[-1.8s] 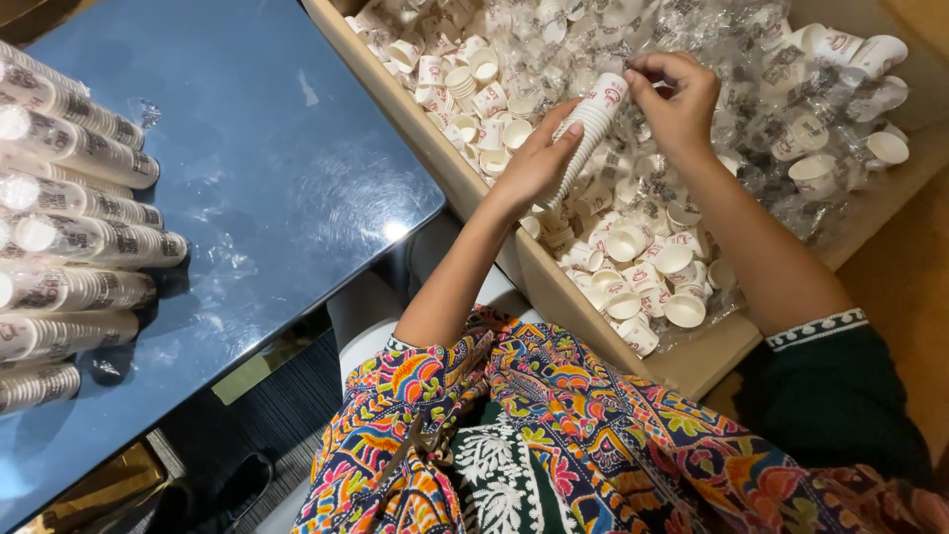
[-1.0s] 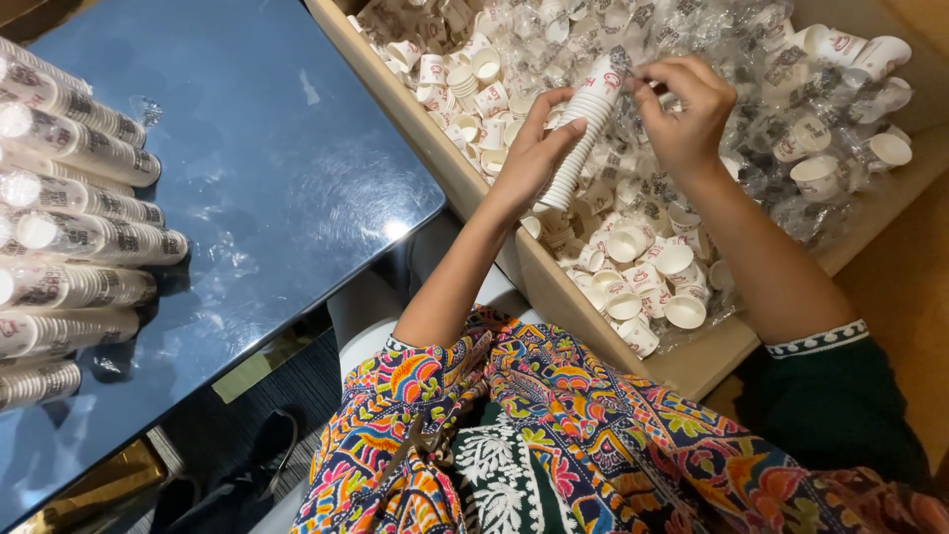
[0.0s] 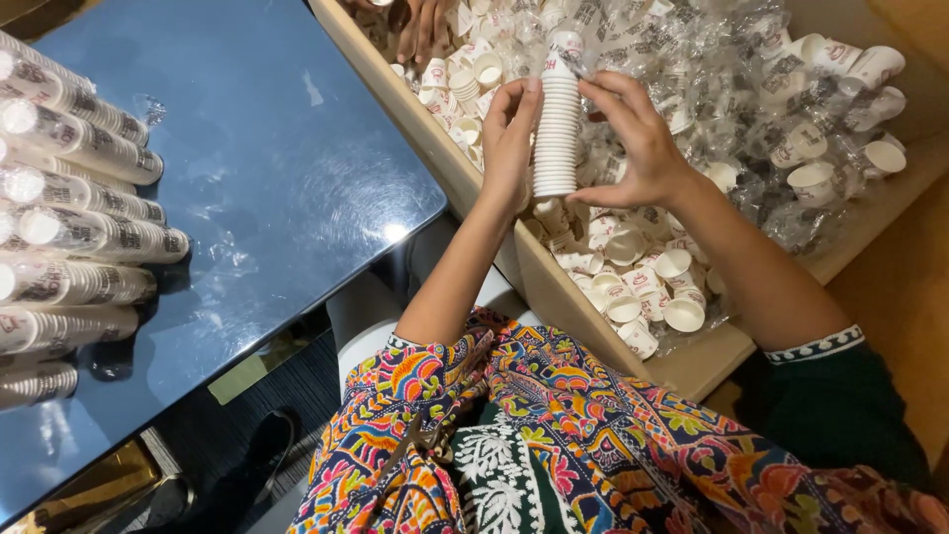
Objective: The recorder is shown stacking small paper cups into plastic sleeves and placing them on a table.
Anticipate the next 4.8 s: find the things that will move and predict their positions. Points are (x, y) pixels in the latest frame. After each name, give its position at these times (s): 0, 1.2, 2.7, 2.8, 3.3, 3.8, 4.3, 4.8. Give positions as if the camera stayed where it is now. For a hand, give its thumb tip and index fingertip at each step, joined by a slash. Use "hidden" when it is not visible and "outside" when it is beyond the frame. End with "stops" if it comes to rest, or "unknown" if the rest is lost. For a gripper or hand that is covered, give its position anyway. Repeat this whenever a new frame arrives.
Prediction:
stack of white paper cups: (559, 119) (594, 114) (557, 103) (570, 91) (562, 108) (549, 92) (632, 101) (668, 73)
clear printed plastic sleeve: (569, 53) (527, 60) (541, 79) (557, 72) (561, 105) (553, 95) (632, 101) (668, 73)
left hand: (531, 85)/(539, 83) (562, 112)/(567, 119) (580, 84)/(583, 92) (608, 100)/(608, 103) (584, 82)/(585, 91) (597, 101)/(597, 101) (655, 181)/(635, 130) (629, 125)/(593, 106)
right hand: (565, 198)/(580, 87) (599, 130)/(596, 82) (593, 121)/(629, 108) (607, 112)/(632, 112) (603, 108)/(621, 95) (606, 117)/(618, 100) (656, 68)/(659, 36) (698, 51)/(693, 38)

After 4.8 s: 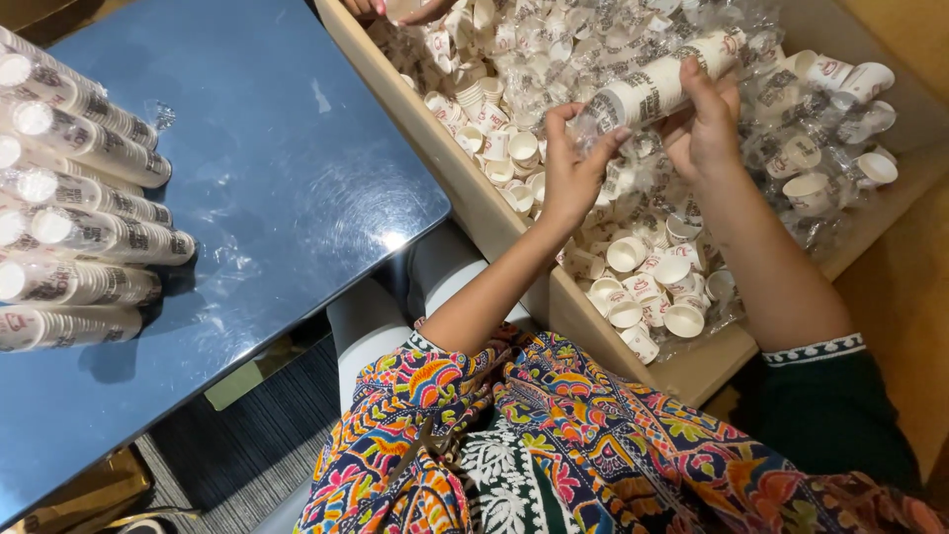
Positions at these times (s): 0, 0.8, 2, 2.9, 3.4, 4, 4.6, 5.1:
stack of white paper cups: (663, 83) (665, 87) (630, 115) (144, 172) (143, 186) stops
clear printed plastic sleeve: (663, 83) (665, 87) (630, 115) (144, 172) (143, 186) stops
left hand: (625, 133)/(591, 114) (597, 145)/(608, 110) (582, 109)/(580, 110) (174, 154)/(108, 186) (234, 124)/(157, 158) (545, 178)/(550, 166) (552, 197)/(558, 188) (577, 129)/(590, 85)
right hand: (692, 63)/(687, 50) (681, 71)/(702, 65) (646, 78)/(632, 60) (625, 102)/(631, 75) (570, 191)/(555, 160) (570, 216)/(560, 208) (584, 233)/(570, 214) (561, 200)/(558, 187)

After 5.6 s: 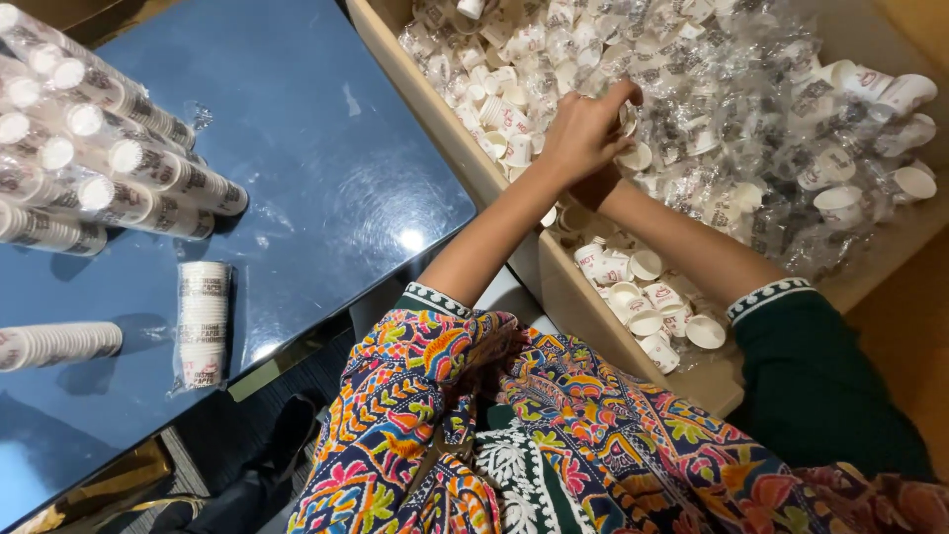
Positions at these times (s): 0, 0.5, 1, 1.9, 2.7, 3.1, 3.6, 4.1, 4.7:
stack of white paper cups: (626, 117) (639, 126) (628, 166) (602, 138) (592, 126) (604, 135) (599, 140) (596, 131) (582, 121)
small white paper cup: (633, 156) (650, 176) (664, 149) hidden hidden hidden hidden hidden hidden
small white paper cup: hidden hidden hidden hidden hidden hidden (632, 114) (614, 122) hidden
left hand: (630, 139)/(634, 98) (644, 118)/(641, 103) (621, 152)/(613, 133) (591, 135)/(591, 119) (582, 127)/(574, 112) (589, 131)/(587, 122) (589, 132)/(589, 119) (585, 133)/(577, 115) (580, 128)/(557, 106)
right hand: (545, 163)/(543, 147) (664, 166)/(664, 149) (673, 139)/(683, 133) (617, 178)/(635, 163) (623, 145)/(633, 125) (607, 184)/(616, 171) (644, 136)/(652, 135) (625, 160)/(632, 153) (599, 217)/(593, 206)

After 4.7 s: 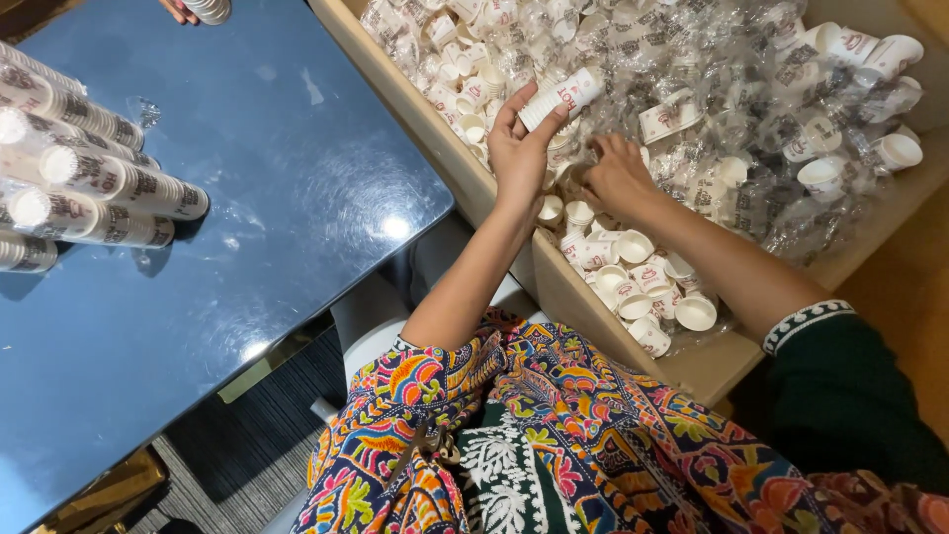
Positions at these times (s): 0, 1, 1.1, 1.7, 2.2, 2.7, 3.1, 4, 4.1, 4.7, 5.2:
stack of white paper cups: (560, 99) (598, 120) (600, 117) (584, 114) (572, 116) (583, 119) (592, 123) (593, 134) (593, 134) (597, 134) (606, 146)
small white paper cup: hidden hidden hidden hidden hidden hidden hidden (634, 86) (633, 86) (619, 105) hidden
left hand: (559, 108)/(534, 84) (587, 119)/(574, 96) (589, 118)/(577, 90) (580, 111)/(577, 94) (576, 109)/(567, 93) (574, 107)/(571, 96) (597, 116)/(600, 118) (599, 121)/(595, 133) (598, 123)/(594, 135) (608, 126)/(611, 128) (621, 138)/(624, 132)
right hand: (583, 199)/(576, 187) (615, 140)/(636, 76) (605, 147)/(632, 74) (611, 124)/(620, 60) (649, 144)/(651, 113) (619, 111)/(625, 90) (619, 115)/(620, 89) (642, 95)/(652, 101) (637, 101)/(650, 106) (617, 134)/(607, 126) (596, 160)/(606, 130)

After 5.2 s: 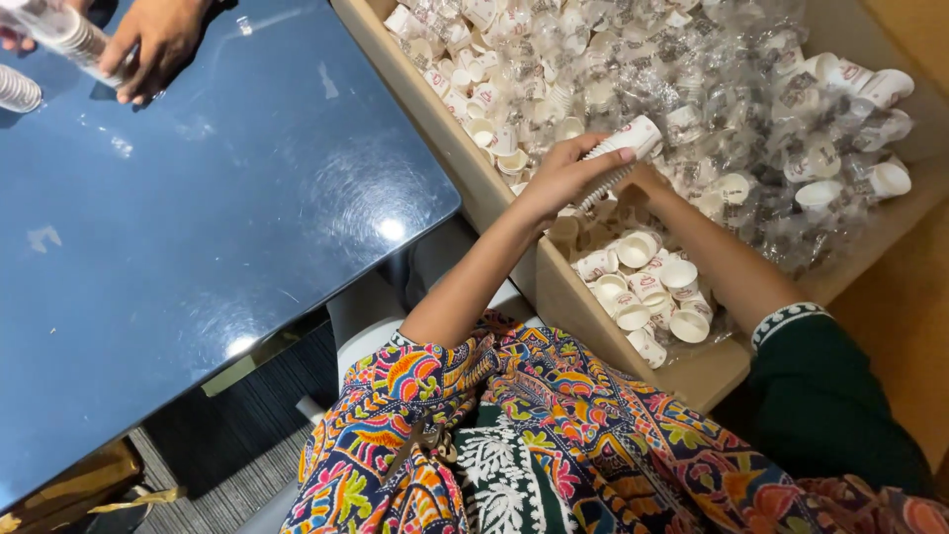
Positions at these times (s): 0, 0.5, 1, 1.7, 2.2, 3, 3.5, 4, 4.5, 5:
stack of white paper cups: (611, 160) (604, 152) (596, 151) (599, 162) (598, 147) (592, 155) (595, 160) (601, 168) stops
small white paper cup: hidden (658, 142) (673, 121) (624, 133) hidden hidden hidden hidden hidden hidden
small white paper cup: hidden hidden hidden hidden hidden hidden (658, 136) (667, 110) (655, 109) (631, 138)
left hand: (626, 154)/(628, 148) (613, 151)/(616, 142) (611, 144)/(612, 140) (609, 145)/(601, 134) (607, 138)/(607, 144) (608, 142)/(608, 149) (607, 148)/(607, 151) (616, 162)/(606, 162) (608, 154)/(604, 157) (616, 152)/(623, 162)
right hand: (598, 174)/(609, 145) (614, 190)/(624, 157) (658, 133)/(678, 96) (633, 131)/(622, 108) (577, 290)/(557, 274) (655, 255)/(637, 221) (617, 197)/(622, 145) (662, 116)/(671, 87) (675, 96)/(665, 78) (649, 127)/(627, 117)

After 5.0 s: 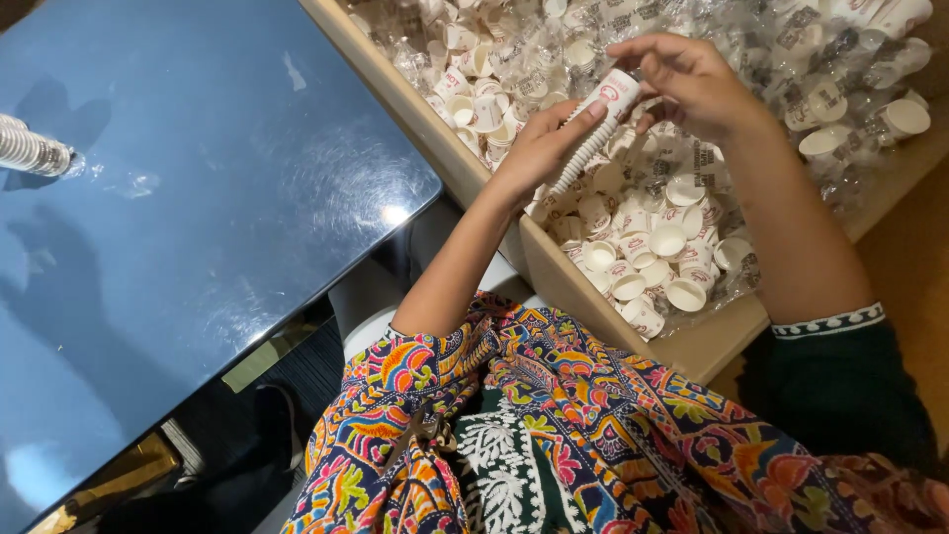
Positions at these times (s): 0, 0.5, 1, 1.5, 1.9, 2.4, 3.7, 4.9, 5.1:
stack of white paper cups: (590, 132) (585, 127) (598, 132) (602, 154) (599, 158) (596, 159) (593, 142) (588, 133) (587, 135)
small white paper cup: hidden (621, 140) (637, 87) (639, 119) hidden hidden hidden hidden hidden
small white paper cup: hidden hidden hidden hidden hidden (612, 118) (646, 104) (621, 73) (625, 65)
left hand: (600, 111)/(611, 121) (594, 103)/(599, 117) (599, 111)/(601, 117) (610, 134)/(618, 133) (611, 143)/(624, 140) (610, 146)/(619, 142) (603, 125)/(611, 126) (591, 110)/(597, 104) (589, 108)/(594, 103)
right hand: (633, 80)/(611, 71) (624, 143)/(637, 128) (632, 112)/(622, 15) (584, 138)/(574, 105) (586, 135)/(591, 123) (613, 120)/(613, 112) (645, 107)/(632, 94) (634, 88)/(636, 80) (658, 72)/(658, 75)

